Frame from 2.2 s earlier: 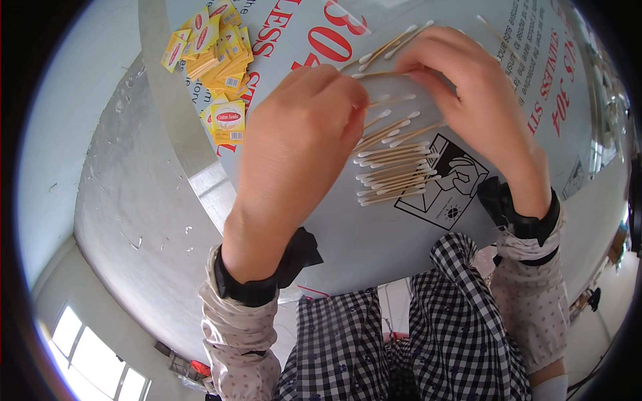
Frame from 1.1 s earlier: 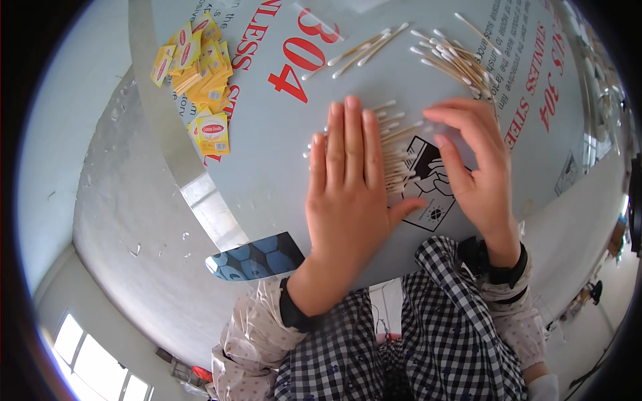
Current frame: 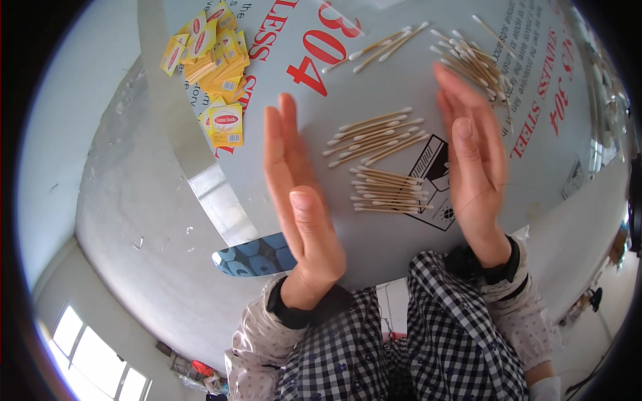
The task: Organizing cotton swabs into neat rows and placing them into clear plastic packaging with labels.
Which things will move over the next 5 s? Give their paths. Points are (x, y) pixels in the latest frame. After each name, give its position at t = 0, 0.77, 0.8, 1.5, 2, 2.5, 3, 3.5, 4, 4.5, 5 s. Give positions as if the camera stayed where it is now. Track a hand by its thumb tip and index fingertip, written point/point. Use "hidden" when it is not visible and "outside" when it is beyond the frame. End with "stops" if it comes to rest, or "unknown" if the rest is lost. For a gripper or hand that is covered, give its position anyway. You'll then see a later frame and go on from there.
row of wooden cotton swabs: (389, 190) (389, 190) (390, 193) (396, 179) (403, 173) (382, 157) (389, 169) (401, 173) (389, 169) stops
row of wooden cotton swabs: (375, 137) (375, 137) (375, 137) (386, 134) (381, 126) (361, 108) (371, 111) stops
left hand: (301, 186)/(269, 105) (244, 217)/(246, 127) (245, 215)/(249, 127) (360, 218)/(319, 106) (439, 241)/(408, 158) (430, 230)/(395, 150) (345, 208)/(330, 155) (376, 163)/(373, 158) (357, 216)/(355, 207) (385, 202)/(388, 185) (354, 204)/(310, 108)
right hand: (459, 121)/(446, 76) (414, 253)/(417, 259) (417, 245)/(419, 253) (496, 173)/(448, 90) (535, 174)/(496, 101) (515, 169)/(479, 102) (456, 166)/(457, 127) (405, 201)/(407, 194) (408, 191)/(418, 187) (461, 155)/(470, 134) (499, 168)/(443, 92)

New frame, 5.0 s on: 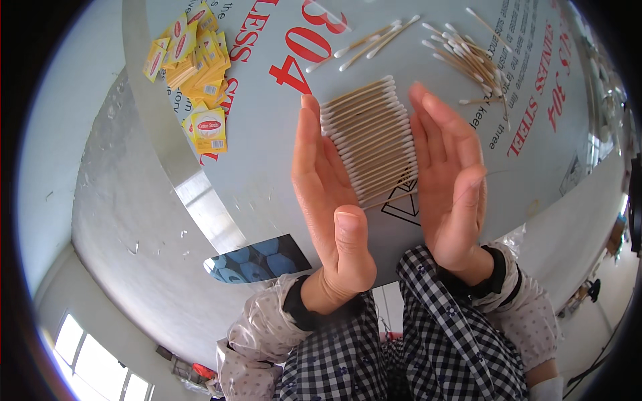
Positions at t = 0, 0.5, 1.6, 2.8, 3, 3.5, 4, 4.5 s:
row of wooden cotton swabs: (379, 170) (379, 175) (397, 182) (395, 184) (399, 183) (394, 189) stops
row of wooden cotton swabs: (363, 112) (363, 116) (373, 127) (371, 126) (373, 123) (373, 123) (373, 124) hidden
left hand: (341, 218)/(294, 109) (236, 125)/(280, 45) (413, 234)/(373, 158) stops
right hand: (500, 172)/(438, 88) (491, 73)/(396, 41) (450, 152)/(445, 141) (454, 185)/(443, 180) (449, 207)/(436, 203) (443, 205)/(431, 198) (447, 191)/(430, 185) (447, 182)/(429, 177)

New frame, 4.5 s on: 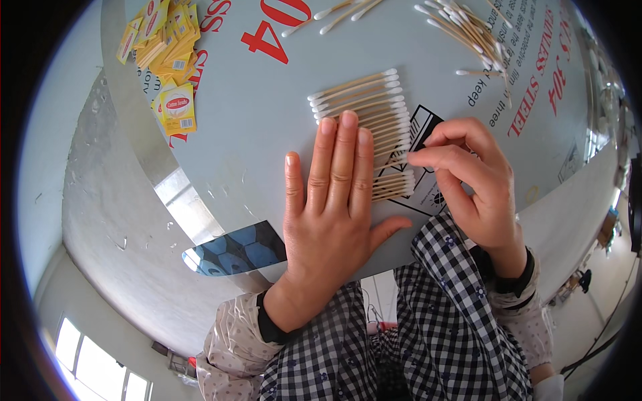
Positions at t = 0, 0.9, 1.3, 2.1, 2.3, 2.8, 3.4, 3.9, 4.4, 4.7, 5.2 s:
row of wooden cotton swabs: (387, 172) (387, 173) (386, 173) (379, 181) (371, 187) (372, 187) (383, 191) (383, 187) (392, 181) (392, 179) (388, 177)
row of wooden cotton swabs: hidden hidden hidden (352, 92) (357, 57) stops
right hand: (441, 162)/(422, 156) (443, 151)/(418, 143) (440, 145)/(415, 138) (408, 106)/(404, 95) (415, 113)/(408, 105) (398, 155)/(380, 145) (406, 156)/(390, 145) (450, 157)/(450, 141) (416, 175)/(429, 140) (400, 181)/(418, 137) (395, 172)/(410, 129)

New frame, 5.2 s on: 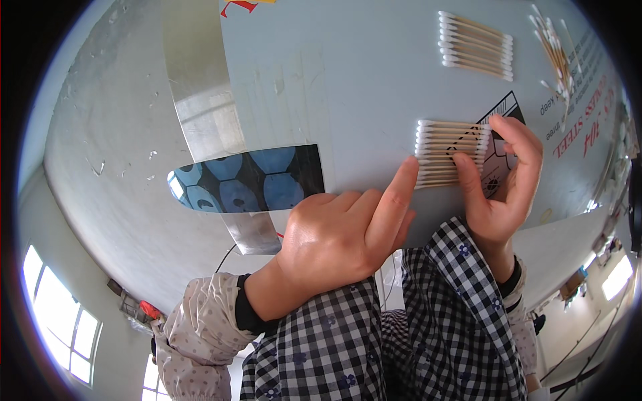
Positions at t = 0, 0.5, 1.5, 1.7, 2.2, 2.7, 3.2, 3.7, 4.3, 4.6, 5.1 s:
row of wooden cotton swabs: (451, 153) (446, 142) (461, 134) stops
small clear plastic bag: hidden hidden hidden hidden hidden hidden outside hidden (338, 327) (332, 325) (346, 329)
left hand: (381, 210)/(398, 164) (345, 222)/(342, 193) (218, 353)/(208, 348) (221, 363)/(209, 358) (190, 243)/(174, 230) (297, 69)/(291, 26) outside unknown
right hand: (456, 152)/(493, 117) (468, 137)/(497, 108) outside outside (464, 72)/(468, 73) (489, 81)/(490, 86) (462, 79)/(469, 90) (480, 75)/(482, 84) (367, 337)/(375, 337) (339, 344)/(328, 344) (352, 337)/(346, 334)

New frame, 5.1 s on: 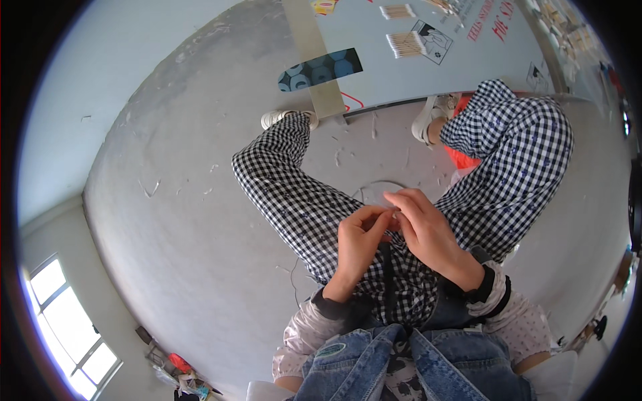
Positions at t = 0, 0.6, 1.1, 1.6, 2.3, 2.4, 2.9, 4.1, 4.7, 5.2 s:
row of wooden cotton swabs: (405, 44) (405, 44) (405, 44) (405, 44) (405, 44) (405, 44) (405, 44) (411, 57) (363, 71) (348, 75)
small clear plastic bag: (392, 211) (394, 215) (401, 216) (398, 209) (295, 128) (282, 118) (280, 86) (303, 84) stops
left hand: (388, 212)/(392, 208) (391, 209)/(390, 217) (396, 212)/(394, 217) (392, 207)/(388, 217) (336, 150)/(311, 134) (313, 133)/(288, 121) (292, 98)/(278, 84) (308, 102)/(310, 66) (314, 103)/(314, 64) (316, 100)/(312, 67)
right hand: (399, 217)/(390, 195) (394, 222)/(389, 204) (402, 210)/(398, 207) (408, 206)/(404, 202) (392, 206)/(394, 175) (394, 205)/(396, 174) (408, 200)/(412, 167) (411, 35)/(410, 32) (364, 47)/(361, 42) (357, 49)/(342, 30)

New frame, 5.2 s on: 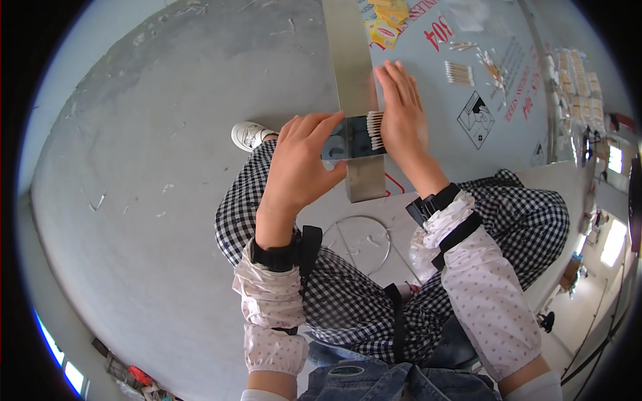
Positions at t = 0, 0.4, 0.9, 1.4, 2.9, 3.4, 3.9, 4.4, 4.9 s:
row of wooden cotton swabs: (376, 130) (365, 134) (357, 135) (355, 131) (349, 140) (352, 139) (346, 142) stops
yellow paper label: (383, 34) (383, 34) (383, 34) (383, 34) (380, 33) (389, 35) (373, 60) (344, 90) (347, 89)
left hand: (337, 160)/(342, 115) (338, 159)/(345, 117) (342, 157)/(347, 117) (342, 156)/(347, 116) (350, 135)/(325, 125) (354, 136)/(328, 125) (348, 110)/(324, 95) (333, 97)/(330, 95) (335, 96)/(330, 97)
right hand: (392, 97)/(383, 68) (379, 99)/(367, 70) (368, 99)/(356, 71) (364, 93)/(352, 66) (378, 40)/(391, 23) (389, 39)/(400, 34) (390, 49)/(389, 49) (356, 83)/(356, 81) (360, 79)/(357, 78)

